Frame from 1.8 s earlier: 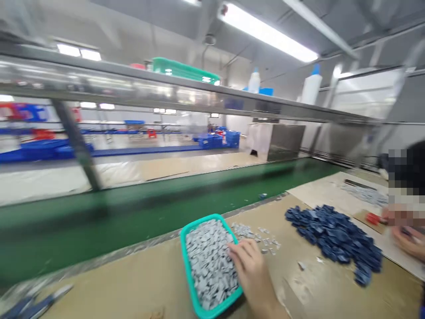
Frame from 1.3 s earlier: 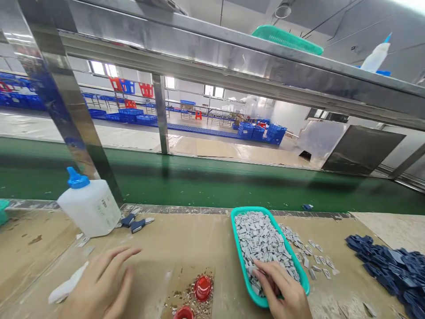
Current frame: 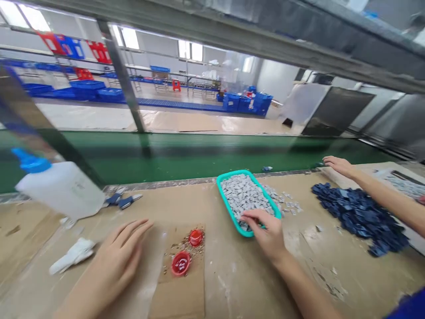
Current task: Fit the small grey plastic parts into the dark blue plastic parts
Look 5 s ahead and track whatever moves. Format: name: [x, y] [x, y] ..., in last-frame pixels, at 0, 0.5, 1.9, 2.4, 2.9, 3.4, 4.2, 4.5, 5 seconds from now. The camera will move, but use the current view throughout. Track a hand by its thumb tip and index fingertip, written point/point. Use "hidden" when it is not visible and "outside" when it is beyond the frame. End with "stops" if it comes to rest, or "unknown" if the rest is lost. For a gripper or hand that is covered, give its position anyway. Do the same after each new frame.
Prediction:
dark blue plastic part with grey tip: [267, 168] [267, 168] [267, 168] [267, 168] [226, 168] [178, 233] [202, 252] [205, 257] [162, 215]
small grey plastic part: [242, 217] [246, 217] [200, 241] [204, 240] [211, 234] [222, 236] [210, 255] [213, 263] hidden
left hand: [141, 246]/[155, 224] [146, 242]/[159, 227] [150, 248]/[159, 230] [194, 180]/[198, 175] [221, 171]/[220, 166] [185, 236]/[170, 225] [211, 263]/[198, 259] [212, 271]/[201, 269] [182, 223]/[177, 206]
right hand: [246, 217]/[243, 216] [249, 219]/[244, 217] [201, 240]/[206, 244] [203, 239]/[206, 242] [210, 233]/[212, 236] [225, 236]/[225, 240] [209, 255]/[216, 254] [208, 264]/[211, 252] [252, 210]/[250, 207]

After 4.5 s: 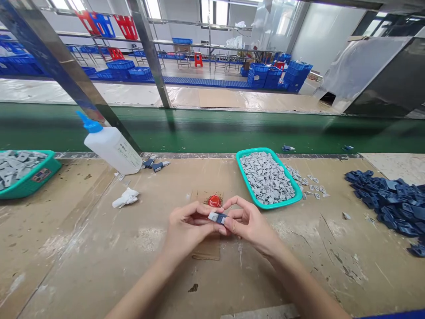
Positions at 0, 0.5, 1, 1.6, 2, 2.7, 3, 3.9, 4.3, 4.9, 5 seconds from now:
dark blue plastic part with grey tip: [218, 218] [182, 182] [180, 141] [152, 145] [152, 145] [152, 145] [152, 145] hidden hidden hidden hidden
dark blue plastic part with grey tip: [288, 148] [288, 148] [288, 148] [266, 141] [256, 138] [178, 191] [190, 203] [209, 211] [216, 218] [205, 205] [193, 181]
small grey plastic part: hidden hidden hidden [256, 180] [248, 182] [222, 205] [218, 203] [209, 215] [212, 221] hidden hidden
left hand: [223, 226]/[214, 223] [198, 186]/[194, 172] [186, 146]/[190, 137] [237, 143]/[241, 137] [253, 144]/[251, 141] [182, 197]/[182, 186] [191, 209]/[187, 199] [205, 220]/[196, 212] [212, 226]/[204, 224] [218, 207]/[217, 190] [209, 184]/[209, 170]
right hand: [220, 220]/[223, 212] [266, 185]/[264, 182] [261, 183]/[260, 185] [261, 176]/[255, 182] [252, 182]/[243, 183] [225, 204]/[225, 206] [219, 201]/[221, 204] [209, 214]/[212, 212] [209, 221]/[213, 212] [240, 203]/[238, 193] [258, 186]/[258, 181]

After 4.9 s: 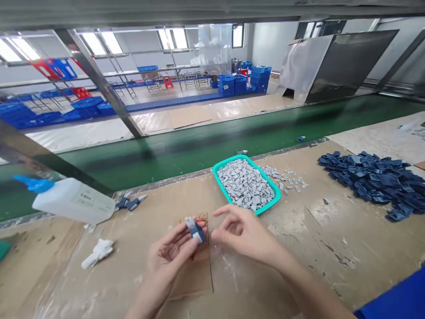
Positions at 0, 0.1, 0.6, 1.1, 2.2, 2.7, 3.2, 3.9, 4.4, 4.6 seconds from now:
dark blue plastic part with grey tip: [196, 230] [180, 208] [182, 168] [159, 174] [159, 174] [159, 174] [159, 174] [159, 174] hidden hidden
dark blue plastic part with grey tip: [242, 152] [242, 152] [242, 152] [228, 153] [176, 237] [191, 235] [205, 243] [164, 201] [168, 167] [132, 176]
small grey plastic part: hidden hidden hidden hidden [199, 230] [195, 238] [195, 252] hidden hidden hidden
left hand: [194, 240]/[193, 219] [184, 215]/[184, 199] [186, 167]/[190, 160] [226, 154]/[225, 152] [169, 246]/[162, 236] [183, 250]/[173, 244] [190, 257]/[183, 256] [170, 210]/[164, 198] [174, 165]/[175, 160] [194, 156]/[196, 153]
right hand: [215, 230]/[216, 216] [234, 203]/[236, 196] [246, 195]/[245, 194] [237, 195]/[234, 194] [196, 230]/[203, 230] [196, 239]/[201, 240] [191, 254]/[205, 243] [246, 201]/[244, 196] [240, 192]/[241, 194] [237, 192]/[237, 193]

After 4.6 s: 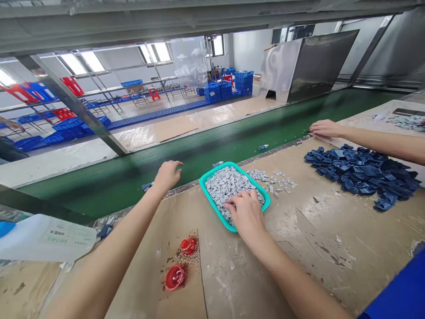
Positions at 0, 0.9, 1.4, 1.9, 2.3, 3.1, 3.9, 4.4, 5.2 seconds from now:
dark blue plastic part with grey tip: [217, 164] [180, 183] [134, 265] [124, 293] [129, 295] [153, 294] [143, 218] [175, 174] [144, 194]
dark blue plastic part with grey tip: [263, 147] [263, 147] [263, 147] [263, 147] [263, 147] [263, 147] [263, 147] [263, 147] [107, 270]
small grey plastic part: hidden hidden [227, 202] [187, 255] [186, 254] [171, 284] hidden hidden hidden
left hand: [181, 170]/[184, 166] [185, 185]/[183, 177] [144, 261]/[146, 250] [142, 287]/[141, 274] [146, 291]/[147, 278] [171, 293]/[159, 288] [147, 223]/[148, 209] [178, 178]/[179, 171] [135, 248]/[138, 232]
right hand: [227, 204]/[227, 205] [232, 202]/[229, 199] [226, 203]/[229, 204] [186, 254]/[194, 246] [184, 254]/[192, 249] [170, 286]/[179, 277] [239, 200]/[239, 195] [233, 196]/[233, 198] [192, 253]/[201, 257]

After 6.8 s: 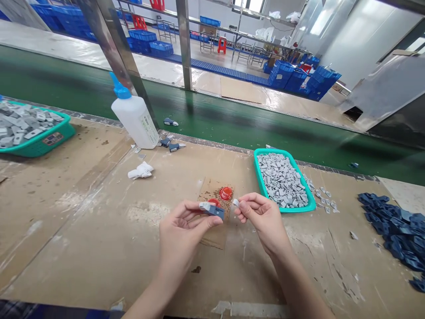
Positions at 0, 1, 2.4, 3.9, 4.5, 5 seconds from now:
dark blue plastic part with grey tip: [212, 210] [232, 213] [176, 127] [176, 127] [176, 127] hidden
dark blue plastic part with grey tip: [269, 146] [269, 146] hidden [218, 217] [231, 226] [233, 173]
small grey plastic part: [236, 202] [232, 219] hidden hidden hidden hidden
small grey plastic part: hidden hidden [284, 182] [231, 212] [233, 228] hidden
left hand: [221, 218]/[208, 212] [236, 229]/[225, 217] [238, 135]/[227, 131] [223, 222]/[212, 212] [229, 231]/[225, 222] [229, 175]/[228, 164]
right hand: [239, 201]/[238, 203] [236, 217]/[241, 213] [289, 184]/[279, 178] [234, 214]/[235, 216] [230, 228]/[235, 222] [287, 188]/[285, 185]

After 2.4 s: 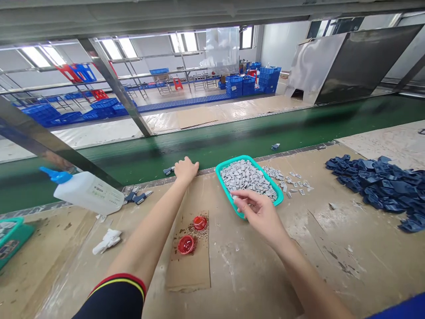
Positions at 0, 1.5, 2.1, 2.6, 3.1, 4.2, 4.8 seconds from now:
dark blue plastic part with grey tip: hidden [168, 269] [178, 276] [175, 216] [189, 165] [106, 197] [106, 197]
dark blue plastic part with grey tip: [276, 146] [276, 146] [276, 146] [276, 146] [276, 146] [109, 241] [123, 271]
small grey plastic part: [234, 198] [188, 255] [194, 272] hidden hidden hidden hidden
left hand: [200, 162]/[191, 162] [182, 271]/[172, 263] [190, 277]/[183, 269] [177, 217]/[182, 203] [188, 172]/[190, 160] [137, 234]/[133, 226] [140, 270]/[137, 259]
right hand: [237, 199]/[231, 194] [188, 257]/[196, 257] [188, 275]/[200, 262] [244, 199]/[245, 196] [242, 202]/[240, 203] [206, 230]/[212, 229] [198, 228]/[205, 226]

